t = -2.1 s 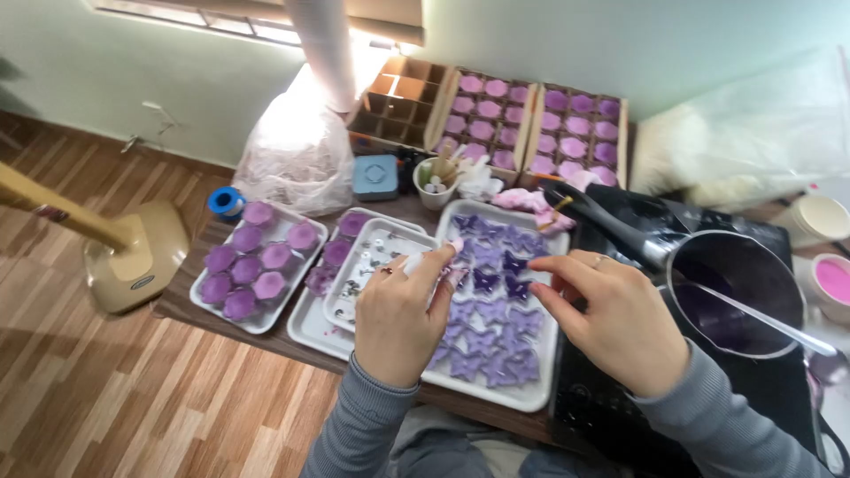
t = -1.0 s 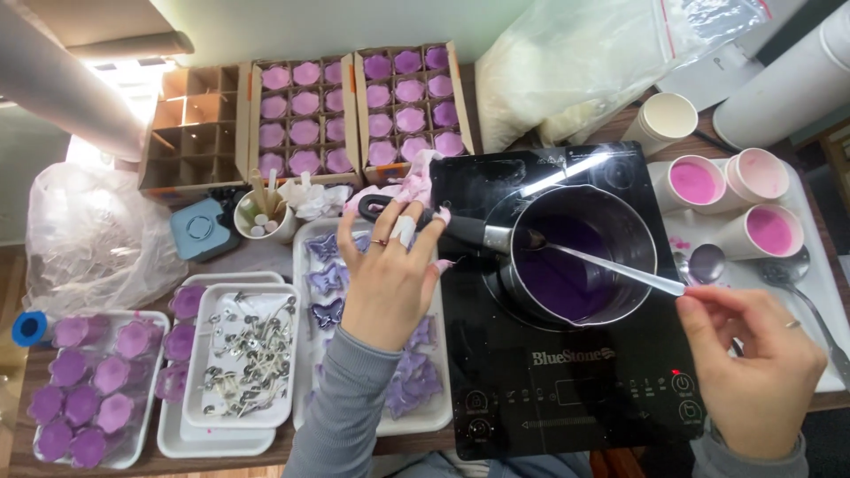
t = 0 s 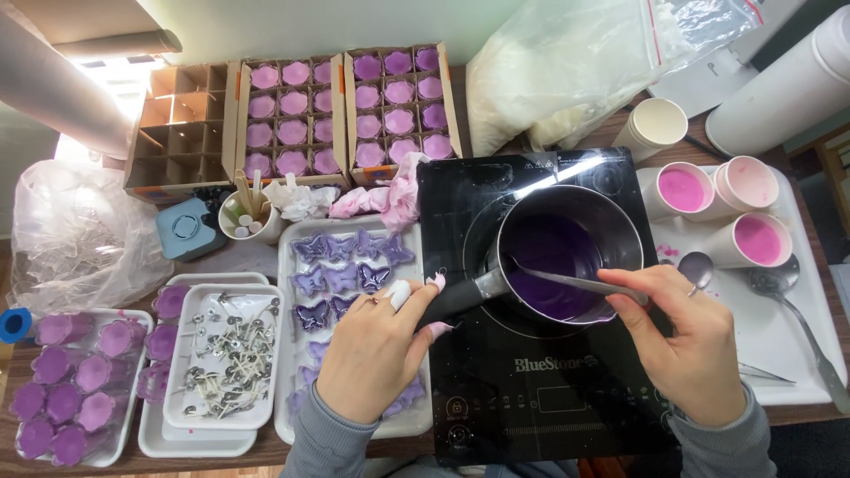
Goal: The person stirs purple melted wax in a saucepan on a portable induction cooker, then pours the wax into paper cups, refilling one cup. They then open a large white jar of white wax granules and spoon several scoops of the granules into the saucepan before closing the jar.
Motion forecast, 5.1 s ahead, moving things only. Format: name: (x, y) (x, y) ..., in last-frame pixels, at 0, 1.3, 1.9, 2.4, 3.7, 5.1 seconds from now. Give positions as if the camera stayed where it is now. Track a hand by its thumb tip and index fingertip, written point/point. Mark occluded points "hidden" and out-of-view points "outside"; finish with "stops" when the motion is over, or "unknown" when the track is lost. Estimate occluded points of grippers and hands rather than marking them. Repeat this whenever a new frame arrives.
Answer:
steel saucepan with black handle: (567, 256) (578, 247) (619, 242) (586, 252) (573, 257) (573, 257)
long-handled metal spoon: (578, 281) (672, 281) (687, 284) (664, 291) (648, 300) (781, 363)
left hand: (442, 328)/(435, 281) (493, 387)/(506, 331) (526, 399)/(541, 337) (510, 406)/(521, 349) (478, 381)/(464, 314) (756, 469)/(807, 427)
right hand: (610, 296)/(608, 271) (745, 318)/(742, 316) (773, 329)/(765, 326) (745, 318)/(740, 303) (725, 331)/(719, 314) (811, 425)/(818, 414)

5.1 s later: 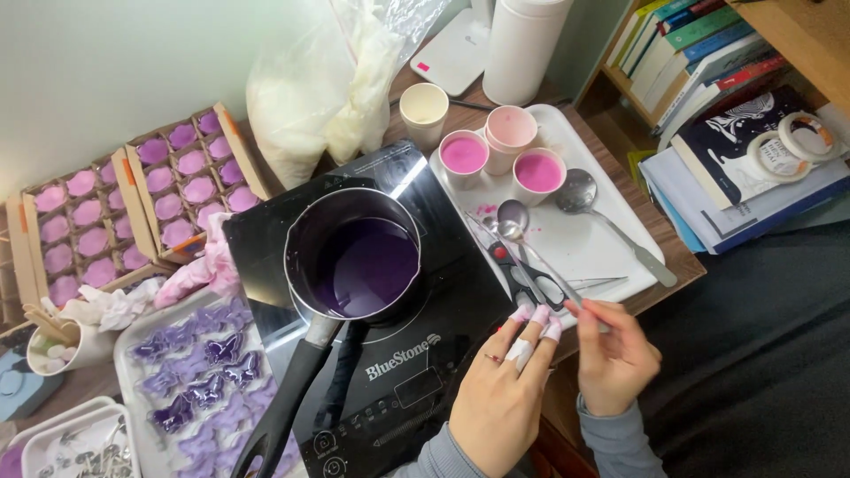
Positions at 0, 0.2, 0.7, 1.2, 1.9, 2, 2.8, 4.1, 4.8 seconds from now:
steel saucepan with black handle: (353, 256) (353, 256) (353, 256) (353, 256) (354, 253) (354, 251) (377, 235) (559, 87) (632, 124)
long-handled metal spoon: (547, 271) (531, 270) (504, 265) (491, 262) stops
left hand: (537, 374)/(550, 321) (540, 375)/(544, 326) (501, 386)/(493, 328) (359, 420)/(318, 367) (330, 429)/(300, 394) (338, 432)/(310, 396) (399, 417)/(390, 389) (438, 366)/(429, 326) (462, 387)/(454, 342)
right hand: (585, 311)/(586, 300) (561, 306)/(563, 294) (531, 307)/(537, 298) (467, 353)/(455, 342) (352, 398)/(331, 384) (363, 397)/(342, 375) (441, 368)/(418, 359) (589, 243)/(568, 214) (649, 277)/(638, 249)

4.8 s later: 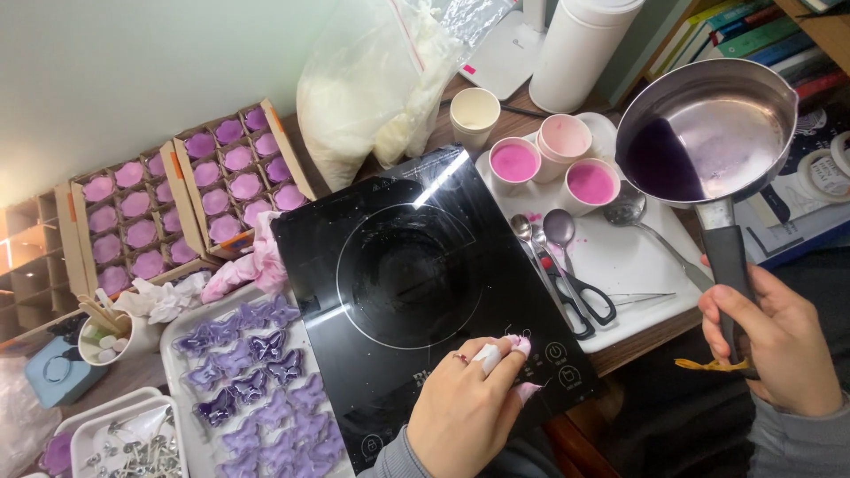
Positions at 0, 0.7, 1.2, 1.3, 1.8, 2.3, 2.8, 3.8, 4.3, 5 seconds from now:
steel saucepan with black handle: (705, 133) (687, 139) (686, 141) (685, 144) (690, 137) (688, 139) (679, 144) (678, 147) (679, 139) (719, 115)
left hand: (530, 395)/(522, 348) (517, 401)/(510, 350) (529, 412)/(530, 362) (529, 413)/(529, 362) (525, 396)/(526, 350) (571, 269)/(572, 232) (574, 238)/(572, 211) (568, 240)/(564, 208) (566, 236)/(562, 205) (560, 230)/(561, 203)
right hand: (717, 293)/(703, 263) (702, 292)/(697, 298) (695, 289)/(692, 292) (693, 291)/(688, 287) (693, 286)/(692, 287) (691, 283)/(699, 263) (692, 298)/(697, 273) (696, 301)/(706, 275) (695, 294)/(709, 263) (707, 286)/(690, 271)

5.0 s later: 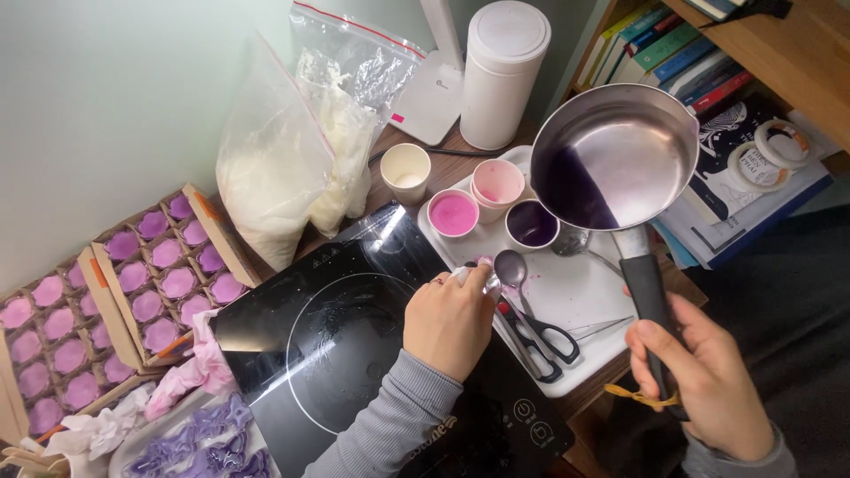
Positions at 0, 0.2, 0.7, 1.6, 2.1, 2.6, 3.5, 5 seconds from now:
steel saucepan with black handle: (615, 159) (583, 142) (482, 110) (473, 78) (279, 150) (239, 263) (322, 279) (313, 295)
paper cup with colored wax: (453, 216) (453, 216) (445, 222) (431, 207) (295, 326) (252, 417) stops
left hand: (489, 294)/(485, 265) (471, 281)/(459, 258) (441, 253)/(408, 212) (448, 235)/(402, 188) (309, 361)/(247, 308) (271, 453)/(198, 409) (279, 438)/(214, 407) (253, 459)/(225, 433)
right hand: (643, 326)/(626, 307) (610, 324)/(588, 285) (535, 300)/(509, 257) (534, 284)/(510, 240) (431, 339)/(406, 299) (413, 380)/(387, 336) (478, 380)/(453, 334) (471, 396)/(444, 341)

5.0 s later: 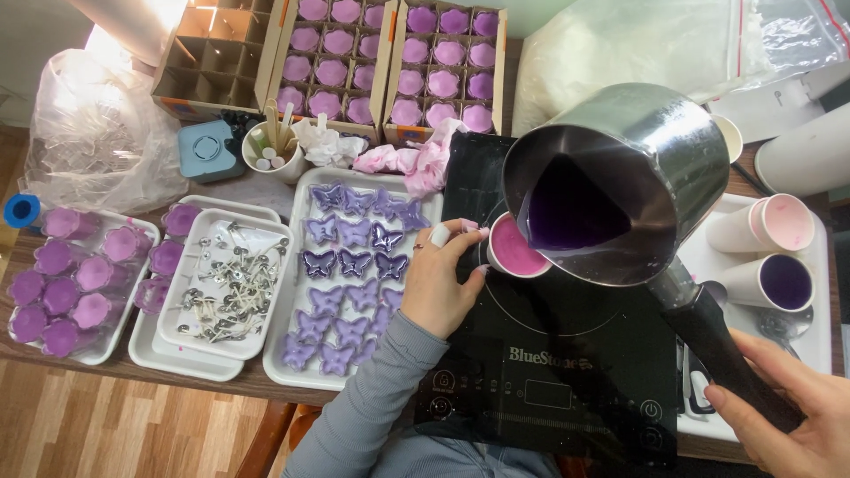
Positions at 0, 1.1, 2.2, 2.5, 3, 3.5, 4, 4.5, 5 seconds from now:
steel saucepan with black handle: (611, 190) (606, 190) (612, 185) (618, 182) (638, 172) (669, 161) (671, 165) (680, 163) (690, 165)
paper cup with colored wax: (519, 247) (519, 247) (519, 247) (519, 247) (519, 247) (527, 244) (532, 243) (531, 243) (541, 246)
left hand: (483, 271)/(482, 234) (471, 262)/(475, 232) (464, 260)/(472, 232) (466, 258)/(472, 229) (493, 272)/(473, 193) (538, 292)/(492, 173) (551, 277)/(505, 168) (548, 272)/(493, 170) (558, 277)/(508, 171)
right hand: (705, 391)/(712, 328) (705, 391)/(714, 325) (717, 395)/(721, 324) (722, 391)/(729, 326) (740, 385)/(734, 327) (749, 384)/(743, 352) (742, 381)/(736, 357) (748, 382)/(741, 350) (750, 386)/(740, 352)

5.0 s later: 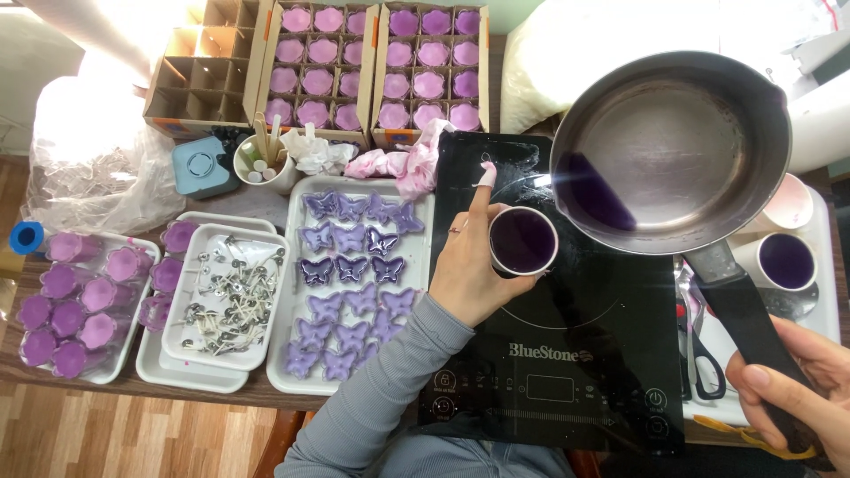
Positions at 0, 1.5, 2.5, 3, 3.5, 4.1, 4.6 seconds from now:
steel saucepan with black handle: (669, 154) outside outside outside outside outside outside
paper cup with colored wax: (522, 243) (733, 232) (749, 239) (735, 237) (727, 239) (735, 239) hidden
left hand: (540, 273)/(481, 172) (744, 277)/(754, 149) (750, 276)/(778, 173) (739, 278)/(756, 182) (733, 278)/(748, 185) (736, 280)/(771, 179) (816, 264)/outside
right hand: (743, 371)/(733, 338) outside outside outside outside outside outside

